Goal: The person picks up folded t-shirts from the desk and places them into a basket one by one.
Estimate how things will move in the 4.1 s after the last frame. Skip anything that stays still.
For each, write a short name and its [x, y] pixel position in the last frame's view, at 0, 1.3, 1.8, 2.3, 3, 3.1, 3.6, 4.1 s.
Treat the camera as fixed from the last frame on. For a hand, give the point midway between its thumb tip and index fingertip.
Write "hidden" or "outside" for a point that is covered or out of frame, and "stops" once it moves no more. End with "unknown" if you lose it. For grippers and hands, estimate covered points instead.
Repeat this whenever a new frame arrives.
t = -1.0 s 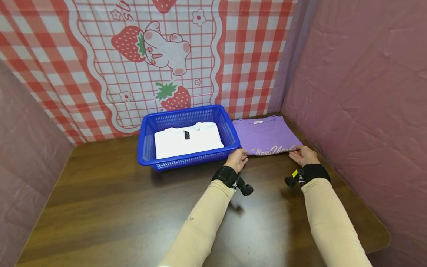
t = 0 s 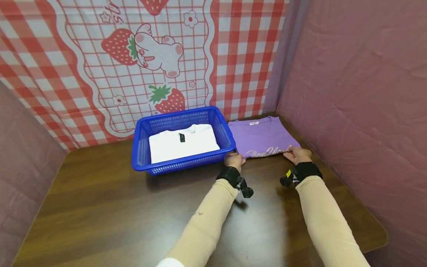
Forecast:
purple folded t-shirt: [262, 137] [271, 164] [272, 163] [270, 184] [266, 199] [266, 199] [257, 207] [211, 226]
left hand: [244, 154] [253, 185] [246, 171] [244, 193] [234, 193] [233, 188] [221, 191] [178, 207]
right hand: [291, 147] [307, 176] [305, 165] unknown

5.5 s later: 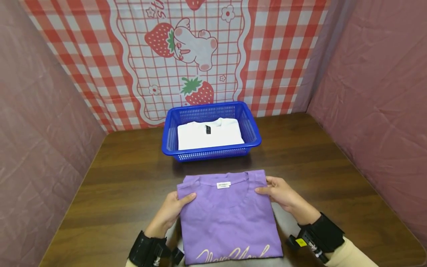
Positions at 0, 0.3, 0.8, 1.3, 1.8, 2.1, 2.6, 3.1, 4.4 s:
purple folded t-shirt: [228, 217] [229, 216] [227, 202] [225, 187] [222, 162] [220, 148] [216, 123] [212, 109] [209, 125]
left hand: [200, 195] [199, 194] [195, 190] [192, 177] [190, 151] [188, 135] [186, 109] [184, 98] [186, 115]
right hand: [258, 185] [261, 185] [265, 180] [266, 166] [262, 142] [261, 127] [257, 101] [250, 91] [241, 111]

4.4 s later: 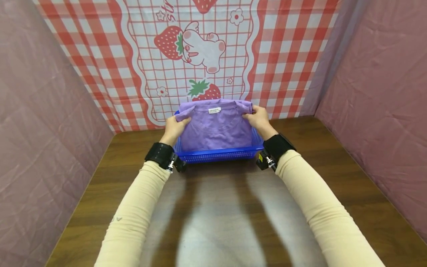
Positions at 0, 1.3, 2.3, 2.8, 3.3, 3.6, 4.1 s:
left hand: [193, 117] [206, 128] [208, 127] [203, 125] [197, 126] [196, 128] [213, 140]
right hand: [248, 114] [245, 127] [246, 129] [246, 128] [245, 129] [245, 131] [231, 141]

